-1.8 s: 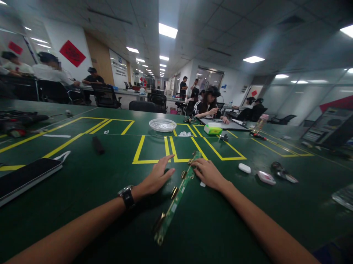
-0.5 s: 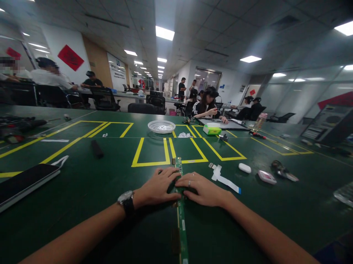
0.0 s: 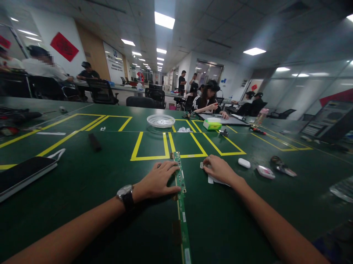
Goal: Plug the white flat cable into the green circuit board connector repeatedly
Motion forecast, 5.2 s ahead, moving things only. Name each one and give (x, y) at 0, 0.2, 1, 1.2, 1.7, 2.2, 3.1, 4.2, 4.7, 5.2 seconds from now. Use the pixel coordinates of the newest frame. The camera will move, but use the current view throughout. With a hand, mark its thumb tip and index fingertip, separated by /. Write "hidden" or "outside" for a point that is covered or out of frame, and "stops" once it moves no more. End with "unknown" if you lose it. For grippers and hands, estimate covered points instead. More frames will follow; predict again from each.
long green circuit board: (181, 201) (181, 201) (180, 202) (180, 201) (192, 172) (193, 170) (180, 198) (181, 203) (181, 203) (178, 203)
white flat ribbon cable: (213, 180) (204, 192) (199, 191) (199, 193) (213, 172) (213, 171) (222, 172) (200, 194) stops
left hand: (182, 190)/(183, 169) (182, 190)/(182, 169) (182, 192)/(185, 169) (181, 182)/(183, 162) (173, 165)/(175, 155) (174, 166)/(176, 157) (180, 184)/(181, 167) (181, 188)/(183, 168) stops
right hand: (204, 167)/(204, 166) (191, 176)/(191, 172) (188, 179)/(186, 174) (186, 180)/(180, 173) (206, 160)/(202, 156) (207, 162)/(203, 155) (184, 187)/(174, 179) (186, 180)/(186, 175) (186, 179)/(187, 174) (186, 180)/(183, 177)

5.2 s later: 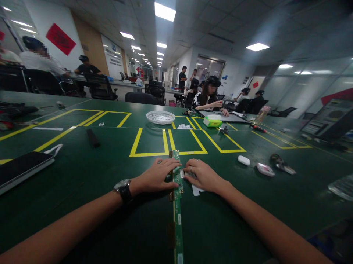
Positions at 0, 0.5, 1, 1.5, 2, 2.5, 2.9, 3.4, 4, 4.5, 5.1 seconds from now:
long green circuit board: (177, 199) (177, 198) (188, 162) (183, 172) (180, 200) (181, 199) (181, 199) (179, 200) (178, 197) (196, 163) (195, 164)
white flat ribbon cable: (198, 190) (198, 192) (205, 170) (205, 167) (206, 164) (203, 188) (200, 192) (200, 191) (198, 196) (215, 166) (214, 166)
left hand: (179, 186)/(184, 165) (178, 174)/(180, 155) (174, 164)/(175, 152) (176, 168)/(178, 154) (180, 188)/(183, 165) (181, 187)/(182, 163) (181, 187)/(182, 163) (181, 188)/(184, 163) (176, 167)/(178, 153) (172, 161)/(175, 153) (174, 163)/(177, 157)
right hand: (185, 177)/(183, 173) (183, 180)/(175, 170) (200, 158)/(198, 151) (196, 163)/(191, 158) (200, 164)/(196, 159) (191, 173)/(190, 169) (187, 178)/(186, 173) (186, 179)/(183, 175) (182, 185)/(174, 175) (209, 155)/(206, 149) (208, 154)/(204, 151)

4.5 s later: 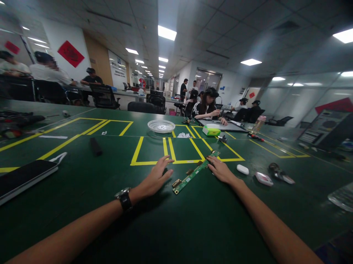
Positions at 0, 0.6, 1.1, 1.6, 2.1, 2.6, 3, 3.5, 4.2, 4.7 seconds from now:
long green circuit board: (195, 172) (195, 173) (184, 178) (181, 186) (180, 208) (181, 210) (181, 210) (179, 213) (178, 211) (176, 201)
white flat ribbon cable: (214, 175) (213, 175) hidden hidden hidden (205, 196) (202, 205) (202, 204) (202, 203) (203, 191)
left hand: (172, 169)/(175, 162) (173, 172)/(177, 166) (173, 171)/(177, 166) (175, 176)/(177, 166) (178, 194)/(182, 174) (179, 193)/(182, 174) (179, 193)/(182, 175) (179, 195)/(183, 176) (179, 196)/(184, 175) (172, 170)/(174, 161)
right hand: (207, 164)/(205, 158) (207, 163)/(203, 160) (197, 170)/(194, 160) (197, 172)/(191, 166) (200, 171)/(196, 165) (192, 183)/(193, 178) (186, 191)/(187, 184) (187, 192)/(186, 187) (186, 193)/(185, 185) (191, 174)/(185, 171)

